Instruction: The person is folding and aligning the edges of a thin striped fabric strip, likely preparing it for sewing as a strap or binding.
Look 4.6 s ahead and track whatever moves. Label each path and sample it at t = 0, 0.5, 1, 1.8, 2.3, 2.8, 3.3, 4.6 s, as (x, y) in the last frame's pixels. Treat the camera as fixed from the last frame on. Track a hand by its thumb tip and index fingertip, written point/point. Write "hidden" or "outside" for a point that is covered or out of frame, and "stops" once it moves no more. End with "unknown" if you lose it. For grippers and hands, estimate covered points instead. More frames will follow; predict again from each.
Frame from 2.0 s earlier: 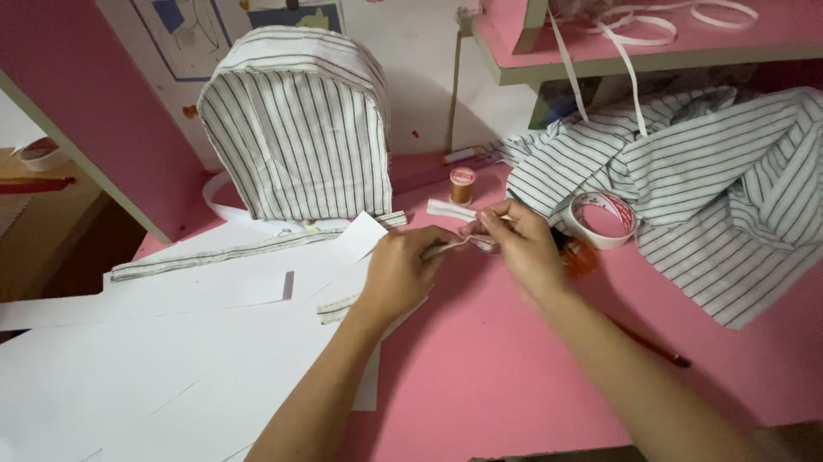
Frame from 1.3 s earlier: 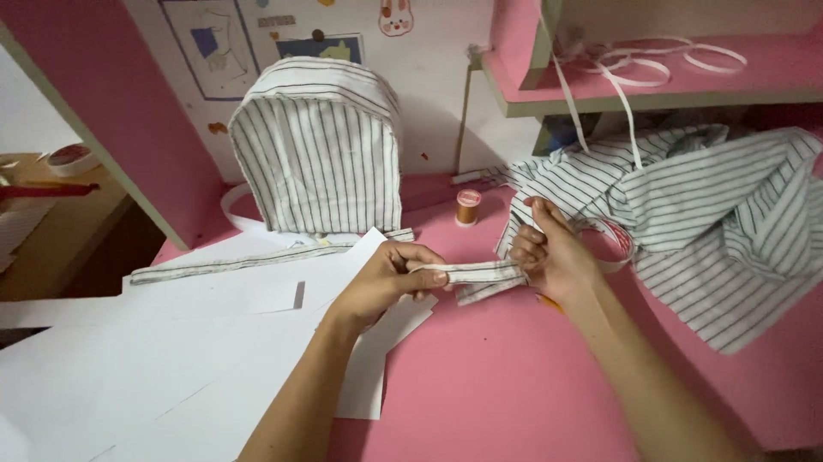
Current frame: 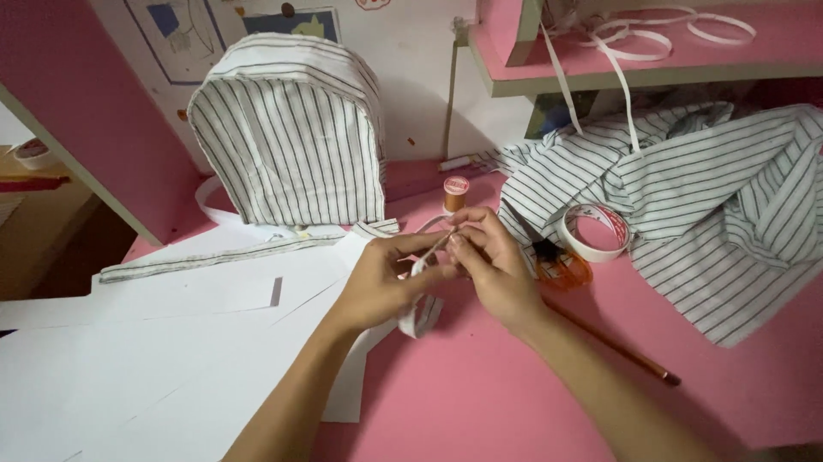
thin striped fabric strip: (423, 262) (417, 232) (421, 238) (419, 240) (429, 233) (442, 244) (425, 249) (424, 255)
left hand: (461, 272)/(461, 231) (425, 237)/(434, 228) (430, 240)/(432, 233) (434, 246)/(428, 234) (432, 255)/(440, 251) (417, 230)/(420, 205) (435, 250)/(430, 227) (441, 237)/(443, 233)
right hand: (454, 235)/(448, 219) (458, 234)/(448, 235) (449, 249)/(439, 248) (447, 252)/(432, 251) (453, 248)/(438, 249) (457, 239)/(445, 242) (450, 243)/(440, 246) (447, 237)/(453, 231)

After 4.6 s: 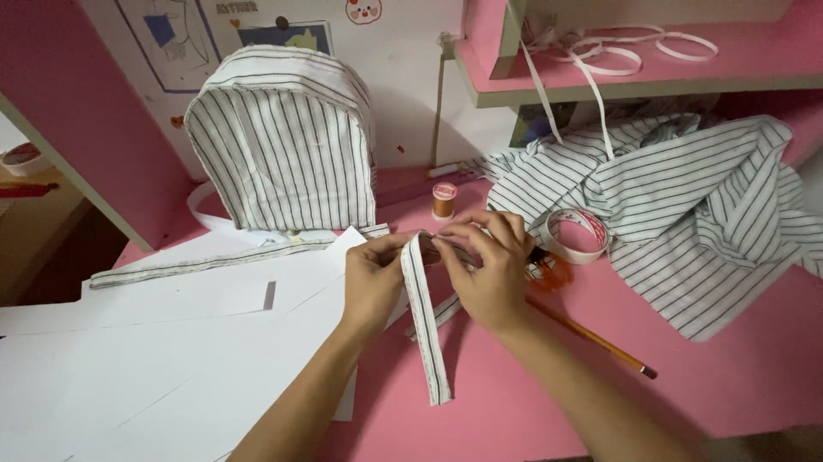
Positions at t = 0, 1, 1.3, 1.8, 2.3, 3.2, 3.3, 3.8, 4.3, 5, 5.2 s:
thin striped fabric strip: (415, 257) (386, 248) (378, 244) (406, 253) (405, 254) (412, 258) (415, 260) (425, 260) (441, 271) stops
left hand: (432, 239)/(433, 236) (395, 234)/(400, 241) (387, 229)/(391, 237) (423, 238)/(423, 229) (421, 238)/(420, 229) (424, 243)/(425, 231) (420, 245)/(425, 234) (415, 246)/(434, 243) (425, 268)/(430, 261) (427, 270)/(430, 260) (424, 264)/(424, 259)
right hand: (437, 239)/(443, 233) (512, 202)/(510, 198) (515, 215)/(507, 198) (435, 251)/(426, 250) (434, 252)/(423, 246) (442, 257)/(427, 249) (443, 258)/(427, 250) (444, 243)/(432, 237) (437, 259)/(428, 258) (439, 263)/(431, 257) (428, 270)/(421, 261)

